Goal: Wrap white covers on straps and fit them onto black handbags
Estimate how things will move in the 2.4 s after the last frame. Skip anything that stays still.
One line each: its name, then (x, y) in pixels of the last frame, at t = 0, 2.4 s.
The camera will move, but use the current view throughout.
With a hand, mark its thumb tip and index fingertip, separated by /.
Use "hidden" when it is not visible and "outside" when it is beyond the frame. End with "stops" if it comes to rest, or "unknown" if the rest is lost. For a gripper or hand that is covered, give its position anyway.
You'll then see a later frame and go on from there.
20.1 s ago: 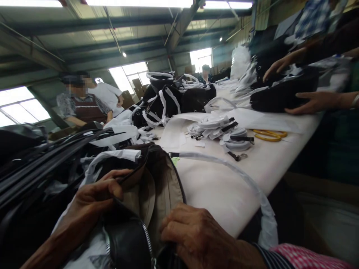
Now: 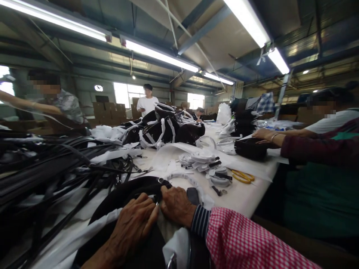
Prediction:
right hand: (165, 203)/(163, 195) (154, 177)/(154, 176)

